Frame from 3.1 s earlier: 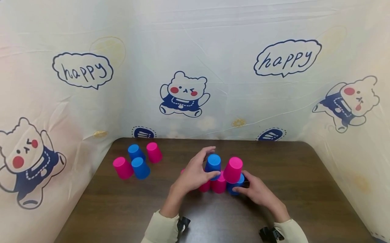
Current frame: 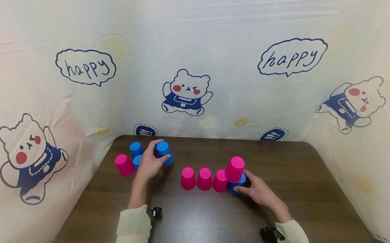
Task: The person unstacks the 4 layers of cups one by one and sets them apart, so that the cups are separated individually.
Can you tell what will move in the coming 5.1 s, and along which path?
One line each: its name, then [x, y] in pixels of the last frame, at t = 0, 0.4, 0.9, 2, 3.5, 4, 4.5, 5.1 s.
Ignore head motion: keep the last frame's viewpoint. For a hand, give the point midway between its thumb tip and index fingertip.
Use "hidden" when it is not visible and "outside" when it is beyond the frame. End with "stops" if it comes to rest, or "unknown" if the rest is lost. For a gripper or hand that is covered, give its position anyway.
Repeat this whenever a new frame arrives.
left hand: [159, 148] [157, 151] [157, 153] [159, 148] [194, 151] [211, 158] [228, 164] [234, 166]

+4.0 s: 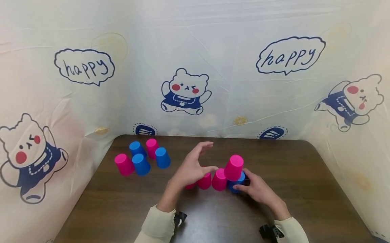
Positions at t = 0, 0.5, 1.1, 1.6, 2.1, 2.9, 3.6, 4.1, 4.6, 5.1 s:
pink plastic cup: [234, 168] [234, 168] [234, 167] [234, 168] [224, 163] [181, 155] [153, 169] stops
left hand: [210, 157] [227, 162] [233, 165] [233, 165] [223, 159] [175, 151] [148, 165] [147, 168] [147, 168] [148, 163]

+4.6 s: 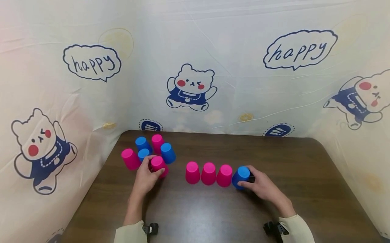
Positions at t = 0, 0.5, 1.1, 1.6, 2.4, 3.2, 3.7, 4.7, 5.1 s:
pink plastic cup: [193, 173] [193, 173] [193, 173] [193, 173] [193, 173] [191, 173] [185, 152] [185, 146] [185, 146]
left hand: [153, 163] [153, 159] [156, 149] [184, 163] [190, 170] [188, 169] [182, 148] [180, 140] [180, 140]

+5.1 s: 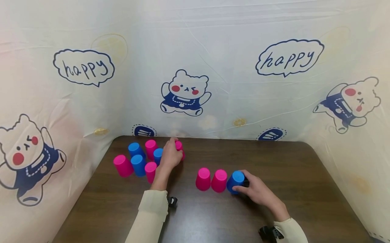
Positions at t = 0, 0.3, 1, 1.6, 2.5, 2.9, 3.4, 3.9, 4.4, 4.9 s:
pink plastic cup: [203, 179] [203, 179] [203, 179] [203, 179] [203, 179] [203, 179] [204, 179] [200, 176] [191, 172] [184, 169]
left hand: [174, 145] [174, 143] [178, 138] [185, 147] [202, 172] [203, 173] [202, 176] [199, 173] [188, 168] [181, 164]

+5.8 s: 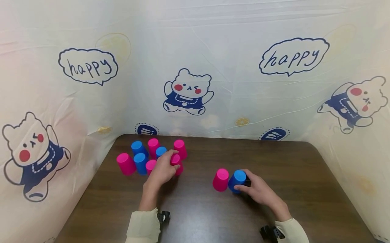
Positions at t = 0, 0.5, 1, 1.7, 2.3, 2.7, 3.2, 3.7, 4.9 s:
pink plastic cup: [221, 180] [221, 180] [221, 180] [221, 180] [221, 180] [221, 180] [222, 179] [222, 179] [208, 178]
left hand: [173, 160] [172, 160] [173, 160] [174, 152] [201, 161] [217, 174] [221, 176] [220, 177] [205, 174]

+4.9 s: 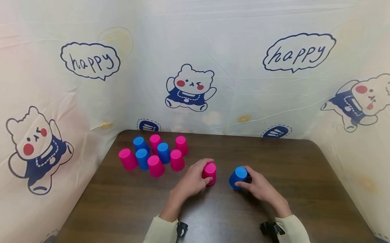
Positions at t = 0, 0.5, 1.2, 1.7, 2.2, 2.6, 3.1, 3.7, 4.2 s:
pink plastic cup: [210, 174] [193, 173] [175, 174] [172, 174] stops
left hand: [207, 171] [190, 170] [170, 170] unknown

